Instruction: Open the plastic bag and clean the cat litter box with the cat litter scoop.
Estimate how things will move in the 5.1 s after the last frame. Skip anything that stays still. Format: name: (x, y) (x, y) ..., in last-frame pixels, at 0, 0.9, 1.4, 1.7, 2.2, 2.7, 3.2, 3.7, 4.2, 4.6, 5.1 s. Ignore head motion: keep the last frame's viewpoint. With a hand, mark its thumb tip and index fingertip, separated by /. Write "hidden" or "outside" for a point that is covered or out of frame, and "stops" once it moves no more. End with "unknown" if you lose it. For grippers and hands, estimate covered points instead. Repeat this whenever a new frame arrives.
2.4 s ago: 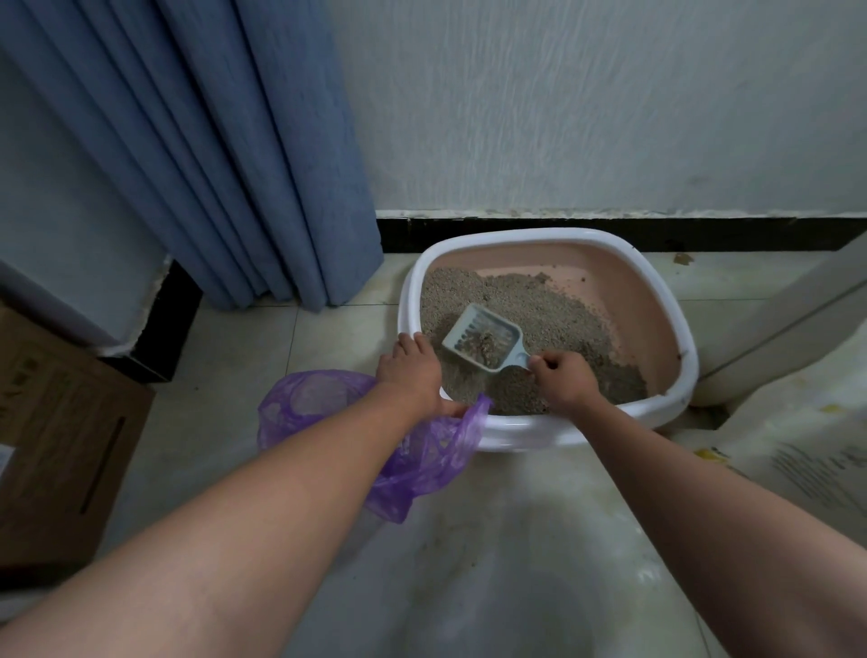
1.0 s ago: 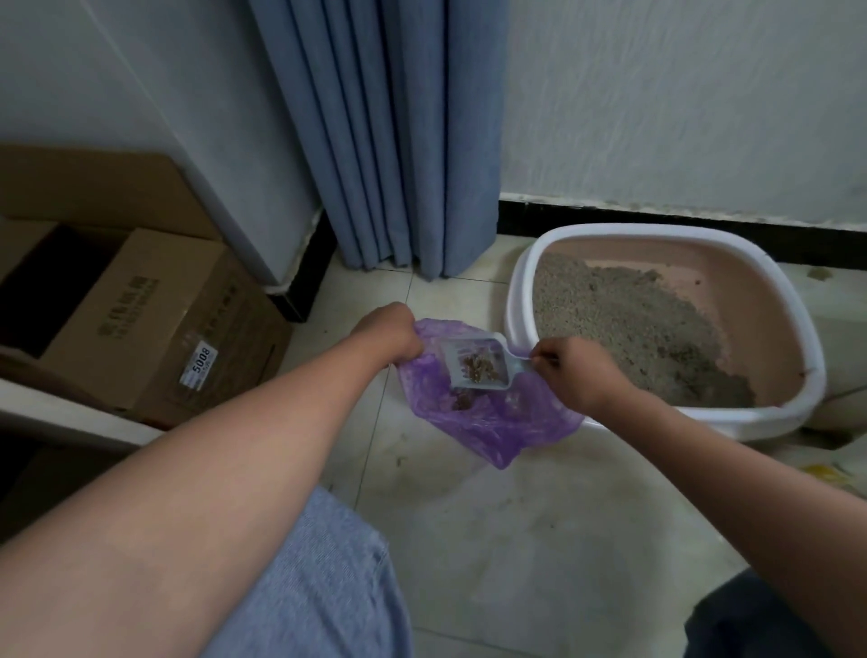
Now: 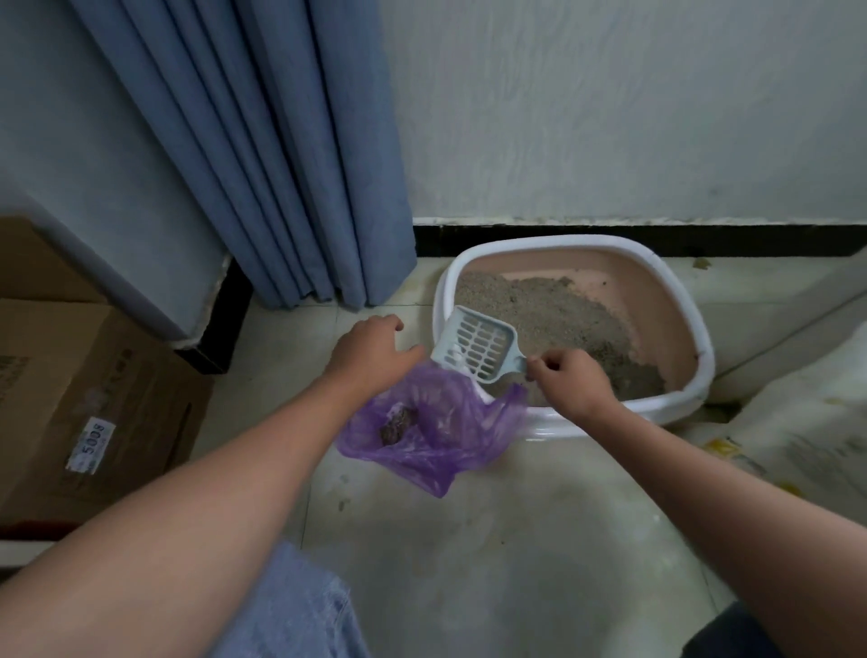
light blue litter scoop: (484, 347) (606, 366) (613, 382) (627, 367) (578, 346) (544, 347) (541, 345) (487, 343) (416, 383) (426, 392) (435, 397)
left hand: (425, 344)/(398, 322) (519, 397)/(463, 331) (513, 393)/(456, 328) (518, 397)/(458, 328) (516, 397)/(461, 326) (514, 398)/(455, 328) (498, 392)/(458, 330) (410, 346)/(383, 319) (343, 374)/(335, 371) (352, 354)/(346, 354) (412, 339)/(397, 341)
right hand: (531, 357)/(531, 383) (626, 380)/(631, 382) (660, 384)/(657, 385) (668, 368)/(673, 374) (600, 352)/(593, 345) (585, 353)/(578, 349) (584, 360)/(576, 351) (536, 351)/(527, 341) (464, 379)/(456, 368) (468, 387)/(466, 383) (474, 397)/(474, 391)

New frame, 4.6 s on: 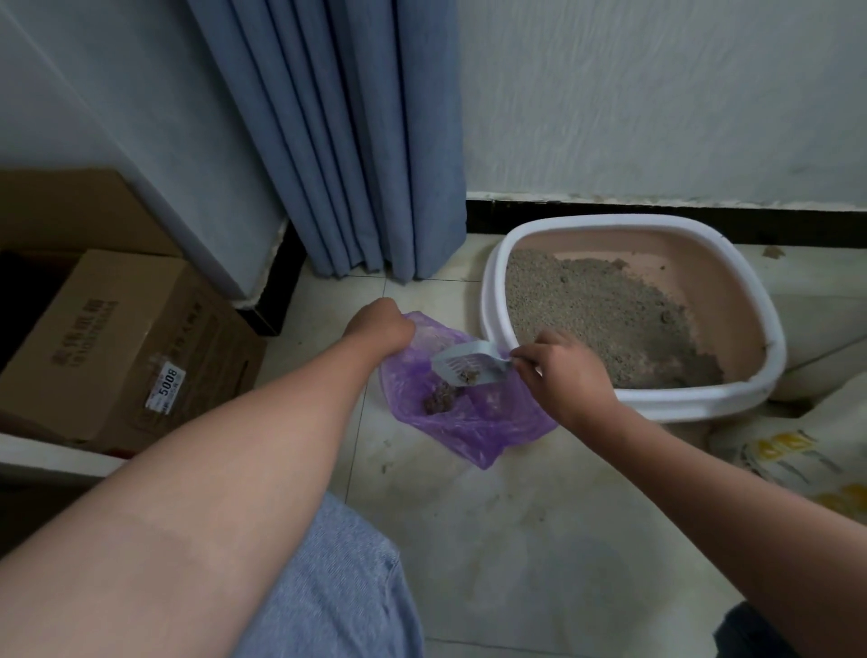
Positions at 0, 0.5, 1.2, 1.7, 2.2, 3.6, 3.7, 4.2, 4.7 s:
light blue litter scoop: (475, 364) (484, 369) (622, 326) (681, 335) (648, 294) (575, 297) (581, 301) (599, 299) (604, 301)
purple plastic bag: (461, 396) (468, 404) (477, 402) stops
left hand: (403, 322)/(396, 323) (465, 310)/(447, 312) (543, 377)/(499, 306) (560, 391)/(502, 306) (564, 388)/(504, 301) (561, 387)/(501, 300) (562, 385)/(502, 298) (562, 380)/(511, 316) (522, 330)/(503, 312)
right hand: (520, 361)/(517, 357) (525, 371)/(524, 366) (657, 350)/(655, 363) (717, 353)/(721, 355) (681, 298)/(683, 302) (614, 314)/(610, 302) (623, 319)/(619, 307) (641, 321)/(637, 311) (651, 328)/(645, 316)

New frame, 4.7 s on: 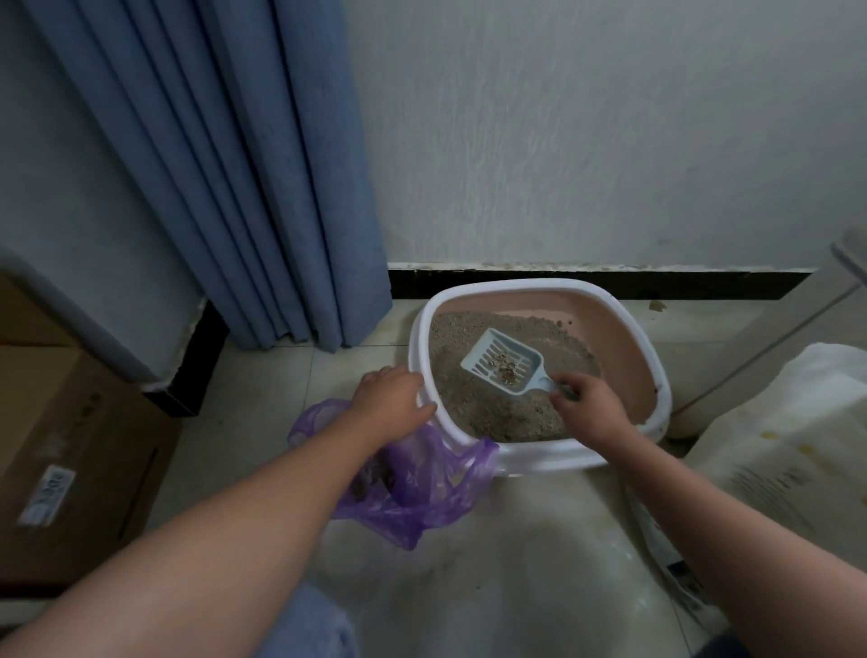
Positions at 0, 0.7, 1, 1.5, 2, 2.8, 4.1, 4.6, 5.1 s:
light blue litter scoop: (509, 365) (314, 488) (307, 480) (314, 487) (339, 490) (413, 426) (314, 448) (317, 447) (271, 462)
purple plastic bag: (404, 475) (383, 480) (381, 475) (383, 473) (388, 472) (398, 460) (298, 519) stops
left hand: (437, 399)/(420, 381) (307, 429)/(310, 423) (316, 410)/(328, 400) (329, 406)/(338, 393) (339, 403)/(349, 392) (336, 383)/(343, 388) (218, 435)/(221, 449) (218, 436)/(218, 447) (228, 434)/(225, 448)
right hand: (550, 388)/(545, 376) (434, 446)/(424, 429) (428, 439)/(414, 431) (434, 445)/(427, 436) (446, 449)/(442, 439) (495, 407)/(487, 430) (386, 456)/(388, 461) (376, 466)/(391, 449) (358, 455)/(363, 468)

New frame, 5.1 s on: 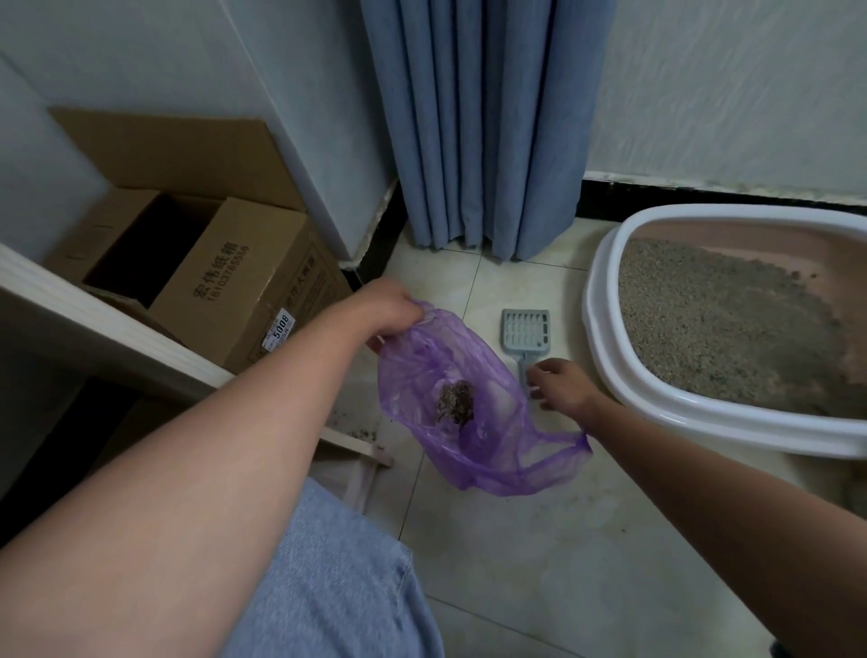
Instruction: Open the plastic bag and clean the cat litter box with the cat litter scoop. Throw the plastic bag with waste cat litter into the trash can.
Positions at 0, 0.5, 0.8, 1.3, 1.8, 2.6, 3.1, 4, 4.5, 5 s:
purple plastic bag: (465, 407) (457, 408) (463, 402) (500, 364) (519, 388) (531, 350) (523, 391) (551, 382) (524, 364) (514, 359)
left hand: (420, 314)/(414, 326) (427, 331)/(421, 324) (429, 381)/(397, 338) (452, 298)/(485, 289) (524, 314)/(539, 286) (483, 272)/(506, 288) (523, 331)/(531, 348) (542, 350)/(550, 333) (521, 314)/(512, 324) (463, 327)/(460, 338)
right hand: (527, 367)/(527, 381) (508, 446)/(536, 451) (533, 384)/(540, 391) (557, 306)/(548, 285) (550, 321)/(554, 333) (591, 296)/(586, 297) (543, 310)/(544, 314) (564, 336)/(562, 341) (547, 315)/(549, 325) (596, 323)/(602, 333)

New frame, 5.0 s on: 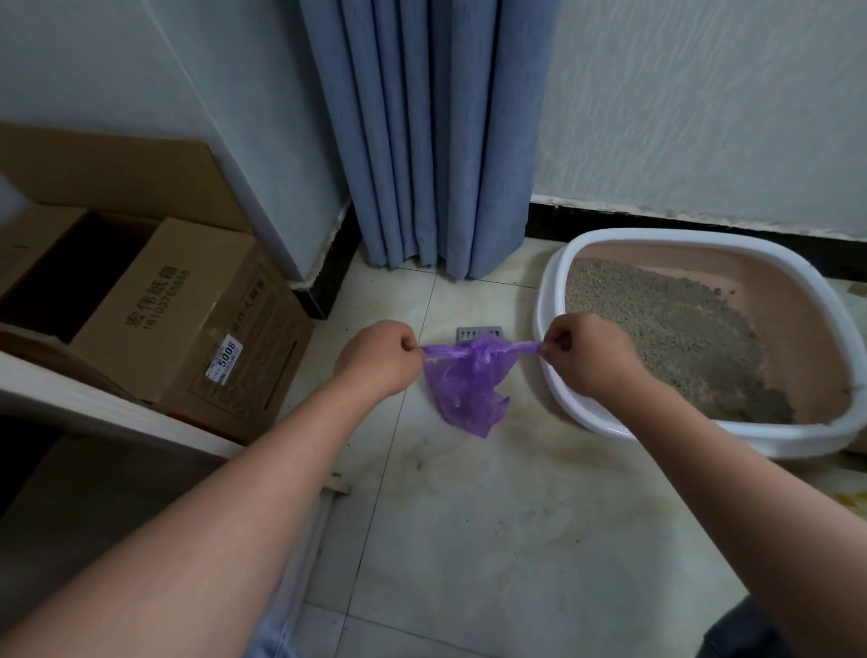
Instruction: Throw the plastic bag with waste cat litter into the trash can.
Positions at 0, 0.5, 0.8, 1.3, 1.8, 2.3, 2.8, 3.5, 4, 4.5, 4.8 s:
purple plastic bag: (469, 381) (474, 390) (475, 397) (482, 411) (487, 425) (497, 422) (509, 434) (535, 429) (609, 224) hidden hidden
left hand: (418, 350)/(415, 362) (457, 343)/(446, 358) (442, 366)/(435, 378) (431, 382)/(425, 377) (445, 408)/(437, 393) (457, 401)/(457, 400) (486, 436)/(489, 382) (524, 409)/(515, 405) (585, 207)/(559, 228) unknown
right hand: (544, 344)/(550, 354) (496, 347)/(509, 351) (533, 368)/(534, 367) (546, 382)/(547, 365) (521, 419)/(525, 402) (543, 387)/(545, 397) (539, 389)/(535, 397) (557, 370)/(550, 383) (780, 82)/(728, 118) unknown

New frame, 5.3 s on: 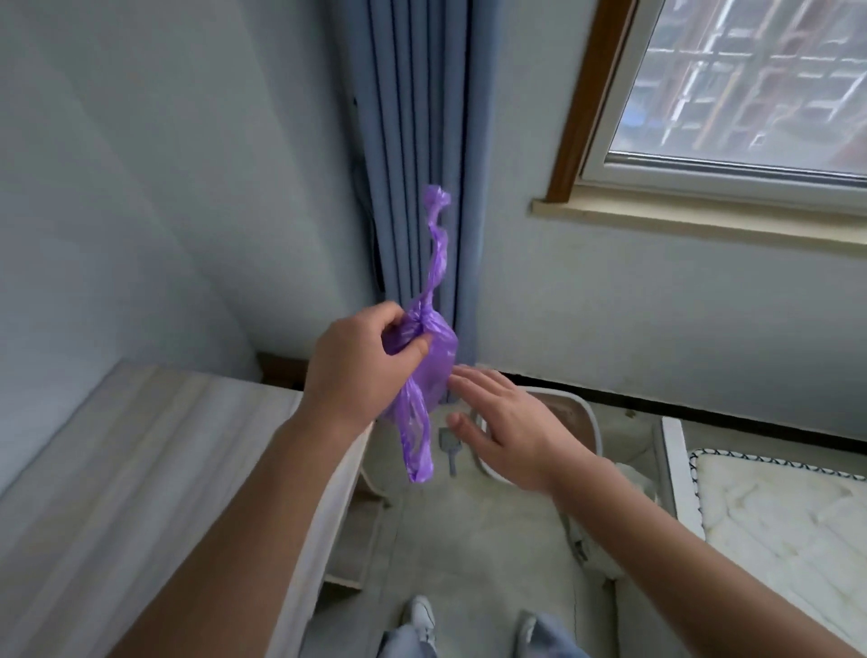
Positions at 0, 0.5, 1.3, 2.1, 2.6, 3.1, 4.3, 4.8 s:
purple plastic bag: (423, 358) (367, 472) hidden hidden hidden hidden hidden hidden
left hand: (434, 334)/(410, 340) (353, 438)/(326, 446) unknown
right hand: (448, 414)/(441, 378) (436, 530)/(385, 466) unknown

